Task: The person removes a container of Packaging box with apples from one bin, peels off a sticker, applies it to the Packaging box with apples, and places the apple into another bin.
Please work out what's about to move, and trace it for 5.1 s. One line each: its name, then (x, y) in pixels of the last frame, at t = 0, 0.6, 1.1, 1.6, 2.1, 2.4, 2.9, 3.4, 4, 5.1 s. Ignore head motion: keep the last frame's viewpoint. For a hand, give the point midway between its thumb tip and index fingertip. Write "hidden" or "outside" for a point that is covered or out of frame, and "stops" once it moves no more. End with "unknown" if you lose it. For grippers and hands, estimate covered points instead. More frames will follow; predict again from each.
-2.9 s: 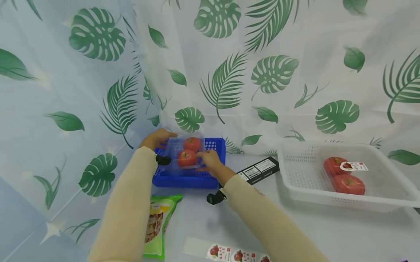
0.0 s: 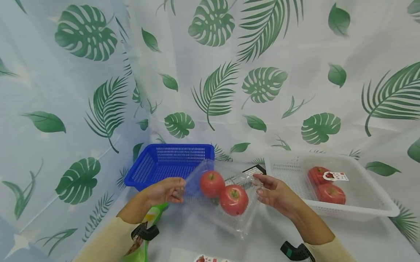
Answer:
clear plastic box of two apples: (222, 196) (229, 207) (239, 218) (239, 219) (240, 218) (239, 216) stops
white strip of fruit stickers: (202, 258) (202, 258) (202, 258) (202, 258) (202, 258) (202, 258) (202, 258) (202, 258) (235, 254) (248, 258)
white and red fruit sticker: (205, 259) (205, 259) (205, 259) (205, 259) (205, 259) (205, 259) (205, 259) (205, 259) (205, 259) (230, 254)
left hand: (191, 186) (197, 204) (205, 223) (208, 229) (209, 227) (211, 226) (211, 227) (207, 240) (201, 260) (230, 251)
right hand: (261, 182) (271, 187) (277, 194) (277, 198) (277, 200) (277, 200) (276, 200) (279, 200) (273, 210) (234, 249)

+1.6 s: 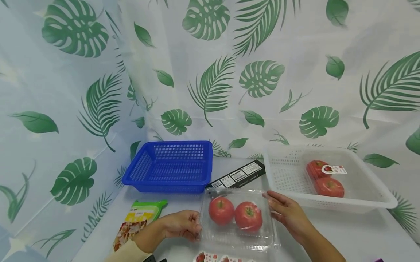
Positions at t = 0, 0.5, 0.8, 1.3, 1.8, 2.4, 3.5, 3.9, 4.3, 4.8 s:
white strip of fruit stickers: (223, 258) (223, 258) (223, 258) (223, 258) (223, 258) (233, 259) (244, 261) (246, 260) (245, 257) (242, 255)
white and red fruit sticker: (205, 258) (205, 258) (205, 258) (205, 258) (205, 258) (205, 258) (229, 251) (231, 251) (229, 250) (226, 249)
left hand: (207, 226) (208, 224) (210, 223) (211, 224) (206, 237) (200, 257) (229, 248) (230, 239) (231, 235) (230, 231)
right hand: (275, 194) (276, 196) (276, 195) (275, 196) (278, 196) (272, 206) (233, 246) (231, 247) (229, 246) (226, 244)

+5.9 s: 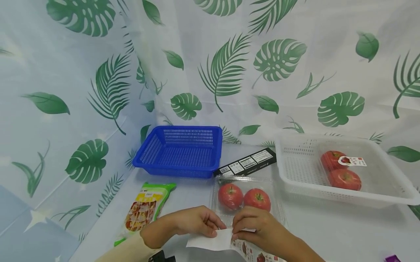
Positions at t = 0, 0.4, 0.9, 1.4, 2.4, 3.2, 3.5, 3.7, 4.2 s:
white strip of fruit stickers: (241, 247) outside outside outside stops
white and red fruit sticker: (235, 239) (238, 239) (239, 224) (246, 211) (247, 198) stops
left hand: (227, 233) (223, 240) (219, 246) (217, 240) (223, 199) stops
right hand: (240, 235) (244, 234) (250, 224) (255, 203) (253, 189) stops

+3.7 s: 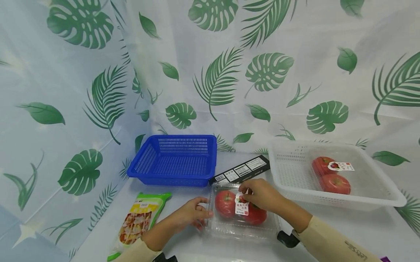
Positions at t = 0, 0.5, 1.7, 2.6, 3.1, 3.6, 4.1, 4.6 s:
left hand: (219, 207) (219, 207) (219, 207) (218, 207) (219, 209) (219, 213) (212, 217) (207, 212)
right hand: (247, 195) (246, 195) (258, 207) (256, 208) (263, 214) (261, 195) (250, 189) (251, 191)

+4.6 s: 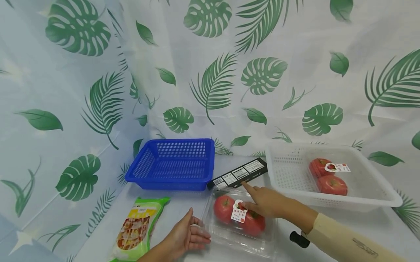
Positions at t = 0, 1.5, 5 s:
clear plastic box of two apples: (240, 220) (251, 208) (286, 152)
white and red fruit sticker: (239, 211) (248, 197) (282, 143)
left hand: (205, 215) (222, 188) (270, 145)
right hand: (248, 194) (275, 197) unknown

